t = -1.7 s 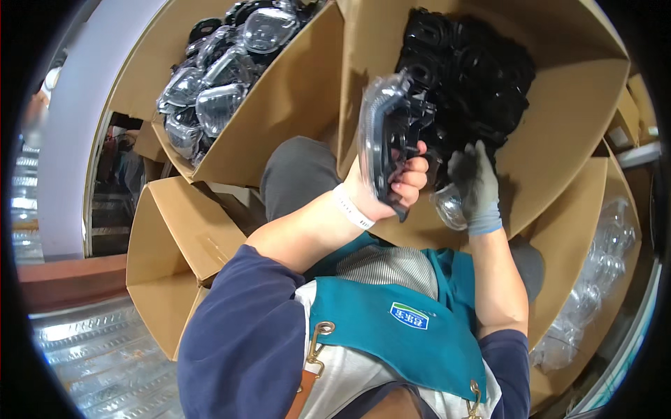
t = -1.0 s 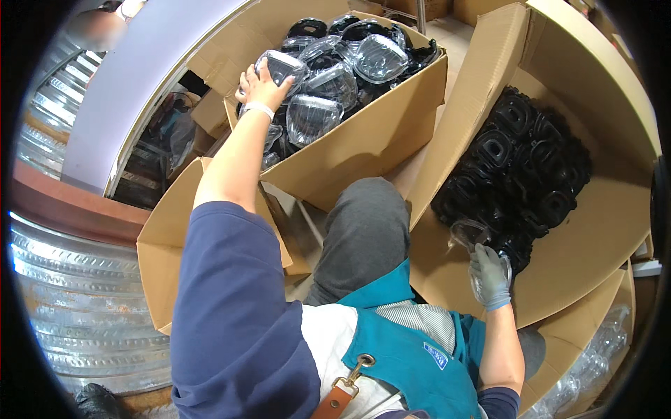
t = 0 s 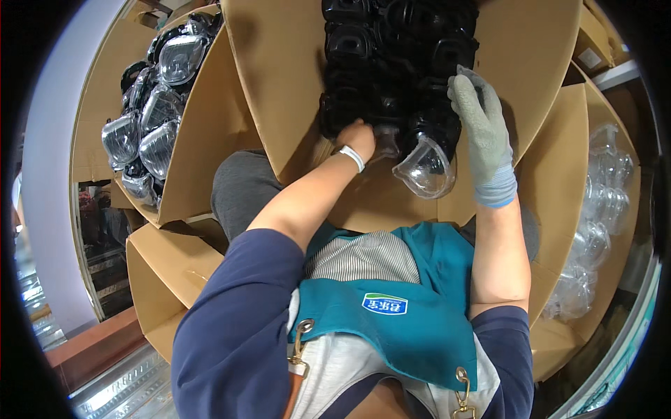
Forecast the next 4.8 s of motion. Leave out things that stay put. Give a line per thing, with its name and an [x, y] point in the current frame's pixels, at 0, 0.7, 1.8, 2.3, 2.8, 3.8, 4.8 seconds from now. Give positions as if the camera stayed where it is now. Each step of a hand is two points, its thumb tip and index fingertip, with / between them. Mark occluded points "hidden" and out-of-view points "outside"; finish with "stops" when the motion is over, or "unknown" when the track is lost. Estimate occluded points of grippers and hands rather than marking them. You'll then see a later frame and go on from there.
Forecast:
clear plastic visor: [384, 142] [463, 61] [389, 110] [408, 107] [386, 113] [433, 124] [368, 97]
black plastic mask frame: hidden [373, 101] [382, 94] [393, 112] [363, 120] [420, 129] [377, 96]
left hand: [368, 136]/[365, 135] [383, 113]/[383, 92] [366, 90]/[326, 40] [382, 88]/[383, 66] [355, 85]/[379, 65] [437, 115]/[416, 68] [302, 68]/[344, 52]
right hand: [461, 85]/[461, 77] [485, 78]/[473, 68] [418, 100]/[408, 89] [423, 106]/[412, 72] [393, 151]/[428, 86] [441, 125]/[444, 83] [414, 125]/[407, 138]

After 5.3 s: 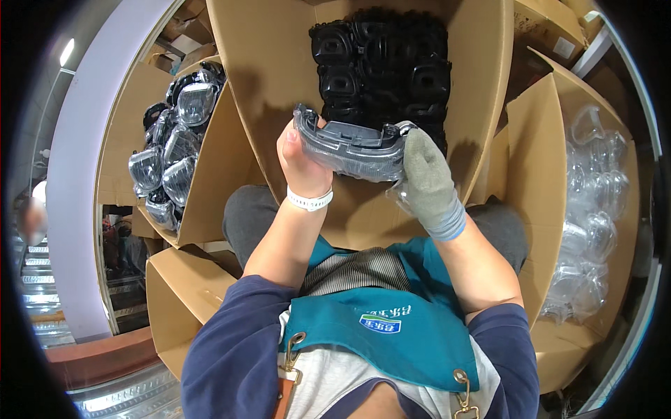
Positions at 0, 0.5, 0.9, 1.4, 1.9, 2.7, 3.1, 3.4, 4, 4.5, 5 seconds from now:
clear plastic visor: [354, 159] [358, 168] [350, 171] [332, 201] [234, 230] [131, 206] [119, 208] [122, 187] [153, 151] [211, 124] [205, 126]
black plastic mask frame: [352, 140] [357, 152] [354, 160] [319, 183] [228, 224] [139, 205] [122, 208] [127, 187] [158, 150] [168, 144] [181, 139]
clear plastic visor: hidden [406, 200] [406, 200] [406, 200] [406, 200] [406, 200] [404, 189] [414, 189] stops
left hand: [282, 135]/[312, 121] [295, 149]/[322, 139] [284, 145]/[319, 144] [291, 219]/[288, 173] [223, 184]/[242, 189] [127, 222]/[127, 205] [119, 222]/[120, 208] [114, 197]/[122, 180] [164, 134]/[150, 135] [219, 102]/[209, 106] [193, 114]/[175, 112]
right hand: [397, 137]/[385, 141] [417, 137]/[396, 145] [366, 199]/[387, 167] [359, 211]/[374, 153] [305, 249]/[297, 214] [356, 200]/[361, 176] [383, 210]/[388, 196] [390, 217]/[398, 203] [381, 224]/[390, 212] [387, 219]/[395, 210] [406, 189]/[425, 153]

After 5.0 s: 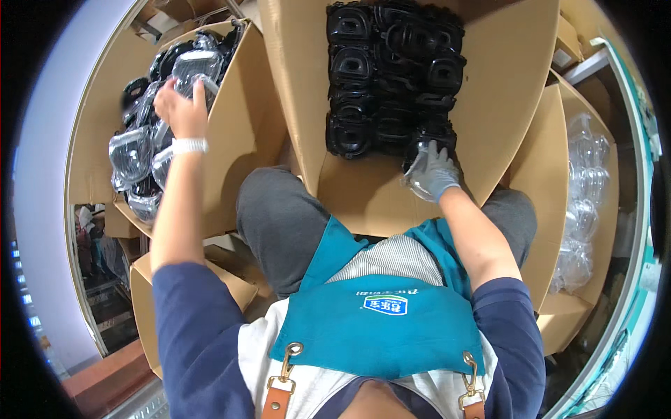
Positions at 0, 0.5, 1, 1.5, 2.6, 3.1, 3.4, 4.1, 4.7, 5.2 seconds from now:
black plastic mask frame: [194, 108] [220, 99] stops
clear plastic visor: [421, 173] [406, 157] [474, 124] [510, 126] [491, 122] [482, 121] [468, 116] [456, 135] [458, 146] [452, 144]
black plastic mask frame: [351, 138] [351, 138] [351, 138] [351, 138] [351, 138] [351, 138] [337, 122] [370, 129] [483, 159] [479, 155]
clear plastic visor: hidden [412, 153] [481, 123] [436, 106] [461, 183] stops
left hand: [199, 82]/[175, 79] [376, 141]/[375, 129] [382, 89]/[377, 85] [376, 108]/[379, 102] [334, 132]/[329, 144] [331, 123]/[329, 129] [341, 141]/[333, 137] [338, 114]/[332, 116] [460, 138]/[445, 103] [436, 135]/[422, 87]
right hand: [418, 174]/[436, 140] [424, 138]/[425, 124] [491, 103]/[455, 85] [527, 122]/[506, 91] [526, 121]/[489, 93] [520, 117]/[472, 94] [511, 110]/[457, 92] [483, 111]/[454, 95] [467, 138]/[461, 107] [458, 140]/[451, 107]

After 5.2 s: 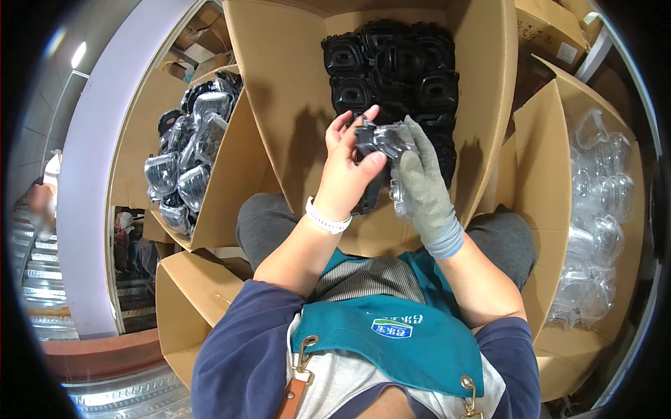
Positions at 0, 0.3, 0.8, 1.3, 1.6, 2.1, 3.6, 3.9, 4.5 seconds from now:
clear plastic visor: [396, 162] [398, 164] [392, 162] [396, 137] [356, 141] [373, 175] [452, 194] [428, 152] [378, 131]
black plastic mask frame: [372, 168] [390, 174] [381, 163] [405, 149] [365, 137] [375, 158] [447, 182] [431, 159] [392, 139]
left hand: [382, 155]/[370, 110] [406, 161]/[398, 120] [373, 151]/[381, 111] [338, 124]/[371, 114] [300, 118]/[336, 98] [316, 149]/[336, 136] [420, 223]/[397, 186] [401, 177]/[384, 156] [370, 140]/[390, 159]
right hand: [403, 157]/[408, 125] [401, 164]/[410, 131] [424, 146]/[392, 137] [386, 166]/[454, 129] [389, 180]/[399, 166] [428, 157]/[408, 155] [482, 137]/[473, 157] [481, 128]/[447, 120] [490, 134]/[444, 117]

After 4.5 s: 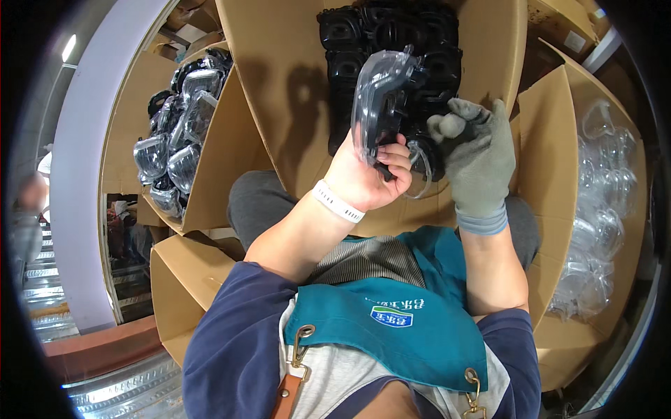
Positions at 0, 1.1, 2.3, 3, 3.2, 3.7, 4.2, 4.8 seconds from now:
clear plastic visor: [375, 105] [408, 179] [122, 130] [218, 36] [208, 45] [224, 45] [212, 54] [212, 54]
black plastic mask frame: [390, 113] [407, 173] [124, 134] [219, 38] [208, 49] [228, 47] [215, 56] [215, 56]
clear plastic visor: [418, 168] hidden [437, 170] [398, 178] [386, 174] [386, 155] [339, 118] [509, 85]
left hand: [367, 114]/[387, 135] [401, 195]/[379, 166] [108, 153]/[119, 145] [225, 43]/[213, 44] [224, 53]/[214, 55] [232, 42]/[218, 50] [332, 144]/[317, 107] [396, 110]/[382, 101]
right hand: [497, 112]/[448, 91] [445, 129]/[428, 138] [444, 162]/[448, 147] [412, 161]/[414, 149] [401, 156]/[401, 143] [406, 139]/[409, 125] [382, 101]/[366, 82] [531, 94]/[471, 52]

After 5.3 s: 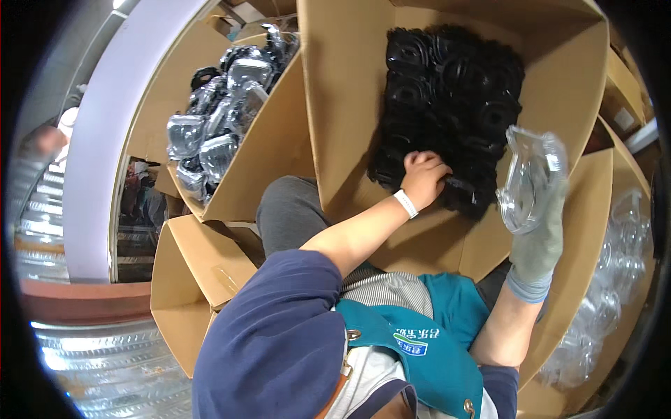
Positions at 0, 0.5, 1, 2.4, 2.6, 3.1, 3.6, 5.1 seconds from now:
clear plastic visor: [530, 180] [445, 209] [468, 198] [437, 165] [422, 166] [413, 172] [413, 176] [380, 212]
black plastic mask frame: [461, 189] [437, 204] [443, 213] [453, 191] [442, 171] [433, 175] [432, 180] [373, 216]
left hand: [437, 182]/[447, 173] [442, 192]/[449, 139] [448, 233]/[458, 157] [379, 128]/[416, 124] [367, 128]/[407, 115] [363, 129]/[404, 117] [355, 134]/[392, 124] [293, 175]/[327, 129]
right hand: [574, 194]/[552, 144] [474, 189]/[447, 160] [474, 229]/[495, 172] [447, 213]/[501, 180] [452, 202]/[454, 195] [443, 214]/[442, 217] [416, 232]/[438, 220] [385, 256]/[401, 240]

